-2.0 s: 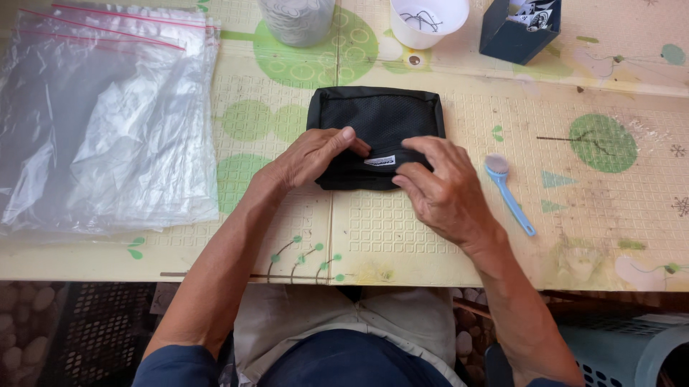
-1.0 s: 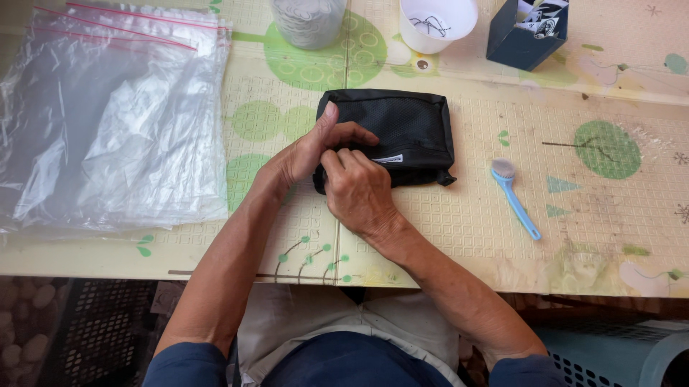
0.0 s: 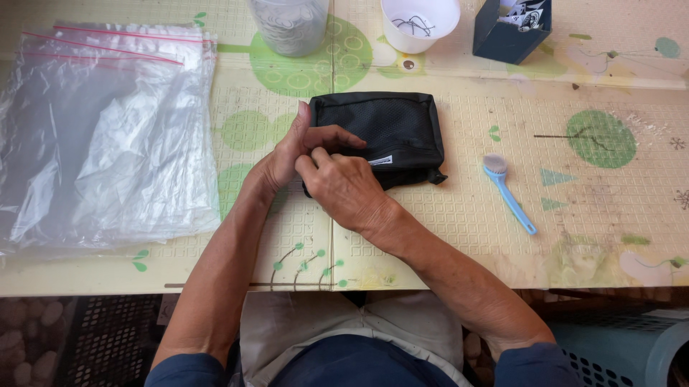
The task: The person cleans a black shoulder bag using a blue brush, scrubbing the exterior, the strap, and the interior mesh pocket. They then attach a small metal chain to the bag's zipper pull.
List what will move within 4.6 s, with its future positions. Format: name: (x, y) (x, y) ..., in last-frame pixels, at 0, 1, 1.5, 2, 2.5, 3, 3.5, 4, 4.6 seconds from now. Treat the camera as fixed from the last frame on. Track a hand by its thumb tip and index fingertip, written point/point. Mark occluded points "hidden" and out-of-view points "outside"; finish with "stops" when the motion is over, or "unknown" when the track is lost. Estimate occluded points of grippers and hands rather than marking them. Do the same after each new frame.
left hand: (300, 106)/(362, 143) (366, 170)/(364, 170) (362, 169)/(360, 169) (366, 163)/(364, 166) (358, 170)/(354, 169) (366, 175)/(371, 173) (371, 173)/(365, 175) (372, 174)/(365, 175) (371, 181)/(366, 177)
right hand: (320, 173)/(310, 171) (424, 179)/(412, 171) (430, 167)/(427, 171) (433, 168)/(423, 172) (430, 173)/(430, 179) (431, 172)/(426, 174) (394, 176)/(411, 173) (398, 181)/(399, 176) (431, 173)/(441, 164)

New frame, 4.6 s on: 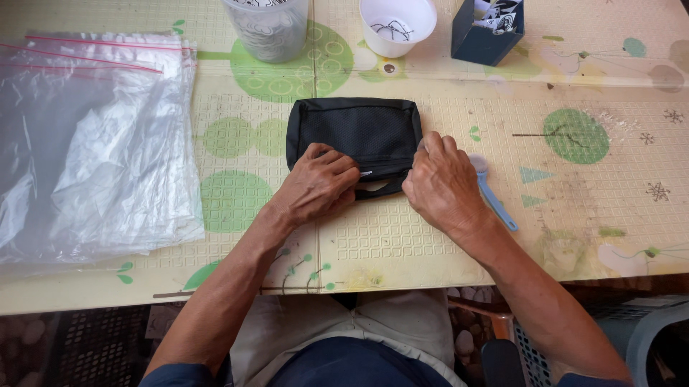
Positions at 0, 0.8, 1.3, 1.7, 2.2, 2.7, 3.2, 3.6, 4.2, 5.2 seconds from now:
black zippered fabric bag: (354, 145) (355, 145) (356, 146) (357, 146) (357, 147) (358, 146) (357, 148) (359, 156) stops
left hand: (355, 187)/(350, 183) (352, 185)/(352, 187) (381, 189)/(378, 184) (390, 183)/(383, 180) (390, 179)/(381, 181) (389, 173)/(381, 175) (386, 183)/(382, 187) (379, 181)/(382, 137) (386, 180)/(371, 140) (392, 164)/(374, 122)
right hand: (415, 177)/(423, 168) (400, 195)/(409, 185) (405, 189)/(399, 190) (413, 181)/(415, 179) (401, 181)/(405, 182) (398, 179)/(413, 194) (417, 181)/(427, 192) (384, 166)/(390, 129) (400, 126)/(399, 120) (389, 18)/(382, 20)

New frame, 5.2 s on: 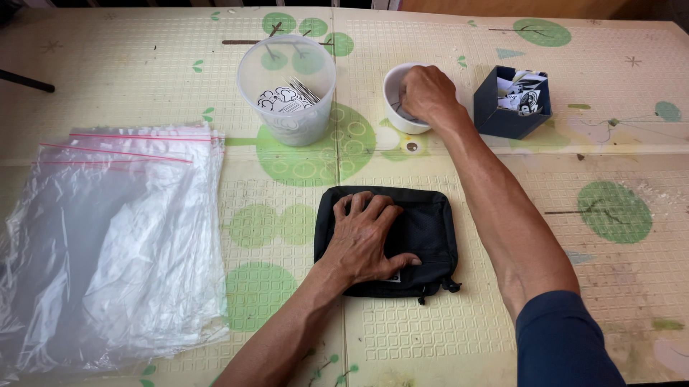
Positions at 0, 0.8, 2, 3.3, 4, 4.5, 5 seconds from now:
small metal chain: hidden hidden (405, 223) (391, 226) (385, 229) (382, 224) (388, 247)
left hand: (421, 263)/(400, 213) (421, 264)/(400, 213) (399, 225)/(387, 208) (388, 210)/(369, 197) (390, 212)/(381, 199) (386, 210)/(381, 198) (398, 228)/(397, 205)
right hand: (410, 97)/(403, 96) (411, 99)/(409, 104) (400, 207)/(403, 205) (390, 217)/(391, 206) (384, 220)/(390, 201) (384, 218)/(391, 201) (383, 238)/(393, 207)

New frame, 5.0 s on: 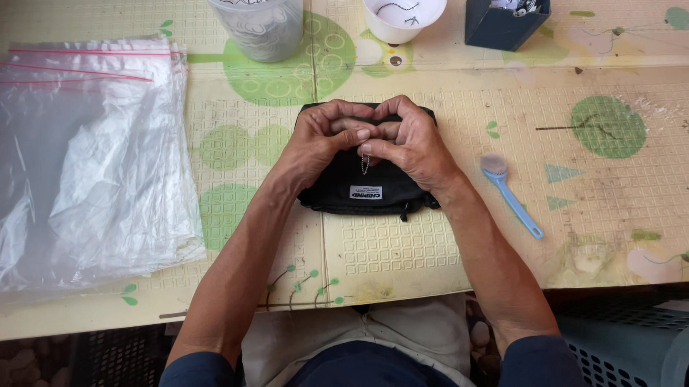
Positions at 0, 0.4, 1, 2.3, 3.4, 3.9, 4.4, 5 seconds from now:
small metal chain: (365, 158) (370, 157) (367, 154) (367, 128) (425, 198) (421, 192) (413, 192) (412, 195)
left hand: (375, 135)/(374, 111) (366, 132)/(357, 114) (363, 126)/(351, 109) (363, 125)/(351, 106) (413, 218)/(404, 194) (408, 201)/(411, 175) (400, 190)/(396, 165) (401, 189)/(395, 165)
right hand: (360, 148)/(370, 116) (366, 146)/(376, 120) (360, 145)/(364, 134) (370, 125)/(367, 130) (433, 194)/(429, 199) (426, 192)/(424, 193) (423, 193)/(420, 196) (418, 197)/(417, 202)

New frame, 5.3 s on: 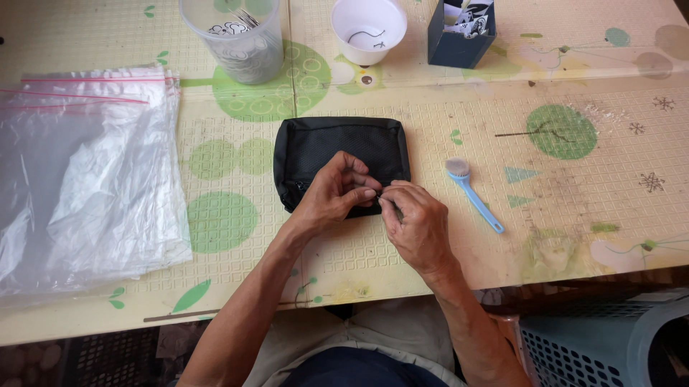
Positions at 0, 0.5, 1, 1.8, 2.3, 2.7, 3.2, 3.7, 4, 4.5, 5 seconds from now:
left hand: (372, 193)/(366, 172) (373, 201)/(368, 175) (371, 199)/(367, 175) (373, 203)/(368, 179) (370, 198)/(366, 185) (374, 200)/(371, 184) stops

